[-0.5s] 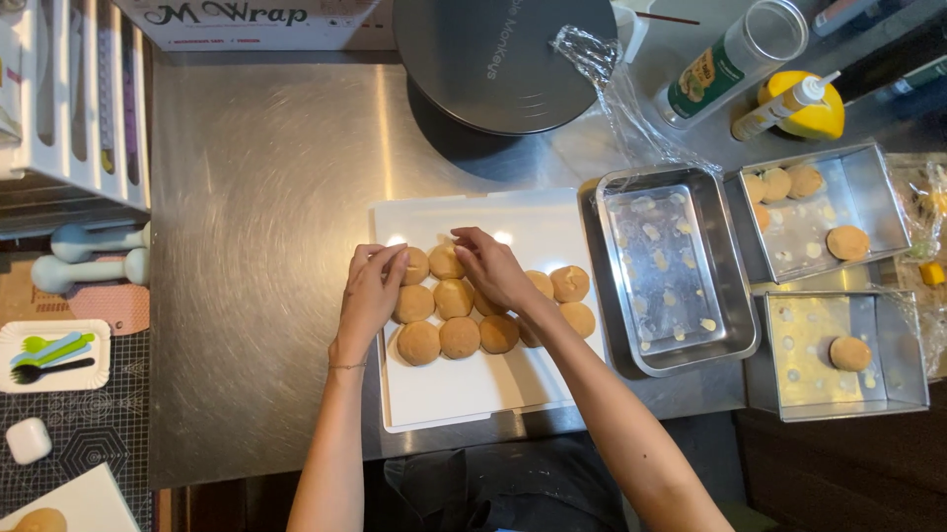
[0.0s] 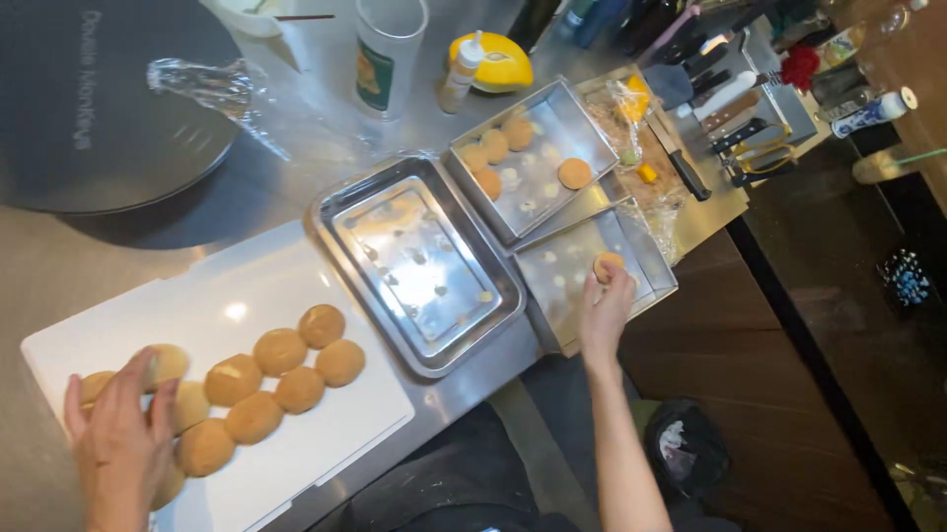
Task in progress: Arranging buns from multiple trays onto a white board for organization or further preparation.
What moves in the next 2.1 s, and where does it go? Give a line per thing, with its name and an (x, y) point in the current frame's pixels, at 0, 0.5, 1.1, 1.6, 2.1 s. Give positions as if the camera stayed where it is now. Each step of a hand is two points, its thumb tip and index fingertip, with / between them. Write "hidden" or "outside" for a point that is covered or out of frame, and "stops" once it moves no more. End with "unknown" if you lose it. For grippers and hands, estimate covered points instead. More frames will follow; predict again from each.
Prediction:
round golden bun: (608, 266) (618, 257) (193, 327) (196, 354) (196, 354)
left hand: (171, 385)/(150, 358) (131, 422)/(88, 416) (110, 380)/(91, 362) (95, 372)/(92, 351) (179, 390)/(155, 354)
right hand: (583, 278)/(598, 263) (607, 270)/(623, 242) (208, 344)/(220, 293) (242, 301)/(240, 288) (369, 313)/(360, 278)

